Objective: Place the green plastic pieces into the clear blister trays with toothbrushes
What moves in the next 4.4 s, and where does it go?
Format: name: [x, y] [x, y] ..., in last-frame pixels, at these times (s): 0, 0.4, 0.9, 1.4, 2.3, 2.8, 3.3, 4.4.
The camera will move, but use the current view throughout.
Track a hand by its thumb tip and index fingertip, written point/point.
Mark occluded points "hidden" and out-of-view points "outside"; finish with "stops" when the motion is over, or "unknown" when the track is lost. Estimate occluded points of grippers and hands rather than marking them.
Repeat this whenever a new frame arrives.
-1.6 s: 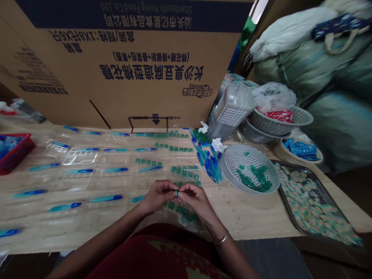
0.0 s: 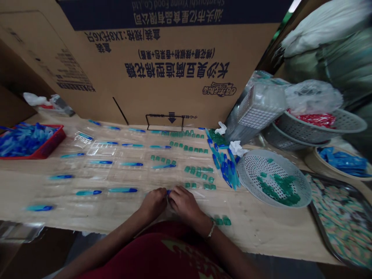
green plastic piece: [174, 196] [171, 197] [171, 198] [169, 197] [155, 155] [163, 151] stops
clear blister tray: [188, 210] [185, 209] [184, 206] [186, 199] [163, 156] [172, 150] stops
green plastic piece: hidden hidden hidden hidden hidden hidden [270, 184] [246, 211]
left hand: [162, 197]/[166, 200] [165, 195]/[165, 199] [170, 193]/[166, 198] [171, 183]/[173, 187] [186, 159]/[185, 152] [249, 192]/[252, 194] [267, 185]/[272, 185] [254, 213]/[246, 206]
right hand: [171, 199]/[169, 202] [204, 200]/[202, 203] [205, 205]/[204, 208] [205, 194]/[208, 193] [254, 227]/[252, 218] [280, 191]/[275, 190] [275, 186]/[272, 188] [248, 213]/[246, 210]

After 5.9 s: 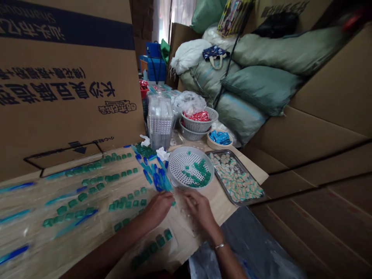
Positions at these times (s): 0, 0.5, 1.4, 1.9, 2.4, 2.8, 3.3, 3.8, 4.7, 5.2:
green plastic piece: hidden [192, 174] [182, 187] [176, 198] [173, 202] [172, 203] [168, 227] [171, 228] [176, 207] [178, 206]
left hand: [170, 205]/[174, 211] [173, 205]/[174, 212] [179, 194]/[179, 189] [177, 199]/[175, 197] [172, 207]/[173, 201] [171, 209]/[171, 202] [165, 227]/[169, 228] [178, 228]/[173, 226] [173, 209]/[178, 212] [176, 207]/[179, 213]
right hand: [186, 197]/[182, 196] [196, 177]/[191, 176] [184, 186]/[185, 186] [177, 197]/[179, 198] [176, 206]/[170, 207] [175, 209]/[171, 211] [173, 228]/[171, 231] [176, 227]/[179, 228] [182, 206]/[179, 206] [190, 178]/[188, 180]

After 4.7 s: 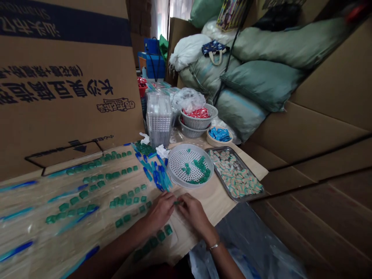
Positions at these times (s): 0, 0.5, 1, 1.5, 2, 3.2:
green plastic piece: hidden [187, 171] [185, 181] [178, 225] [179, 204] [185, 205]
left hand: [173, 205]/[178, 208] [176, 203]/[179, 209] [178, 201]/[181, 192] [175, 227]/[179, 227] [174, 209]/[180, 210] [182, 191]/[182, 190]
right hand: [182, 202]/[179, 203] [190, 175]/[188, 177] [187, 180]/[187, 181] [179, 228]/[183, 231] [185, 211]/[180, 210] [184, 190]/[185, 188]

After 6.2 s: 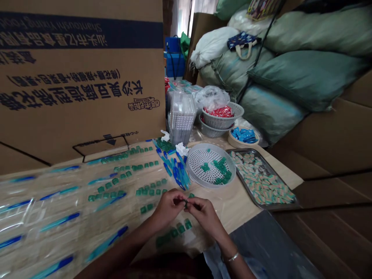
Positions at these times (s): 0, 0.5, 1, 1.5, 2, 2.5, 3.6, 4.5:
green plastic piece: [187, 205] [187, 209] [186, 208] [184, 207] [182, 211] [199, 222] [211, 205] [212, 204]
left hand: [183, 203]/[187, 202] [189, 209]/[187, 206] [186, 212]/[188, 213] [181, 212]/[182, 216] [179, 215]/[180, 213] [204, 224]/[198, 219] [191, 216]/[196, 217] [192, 214]/[197, 215]
right hand: [186, 205]/[181, 207] [188, 210]/[186, 213] [190, 214]/[186, 217] [188, 215]/[183, 217] [187, 221]/[183, 223] [201, 228]/[202, 226] [220, 198]/[215, 196] [221, 210]/[215, 210]

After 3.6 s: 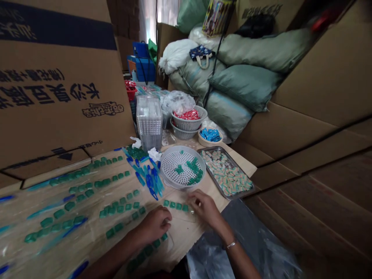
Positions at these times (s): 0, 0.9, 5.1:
right hand: [192, 199]/[188, 198] [194, 211]/[190, 213] [159, 140]/[160, 138]

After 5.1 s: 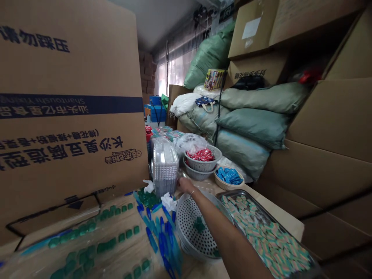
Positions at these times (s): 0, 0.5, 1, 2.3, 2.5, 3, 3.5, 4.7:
stack of clear blister trays: hidden [219, 215] outside outside outside outside outside outside
right hand: [174, 184]/[175, 181] [232, 226]/[240, 235] outside outside outside outside outside outside

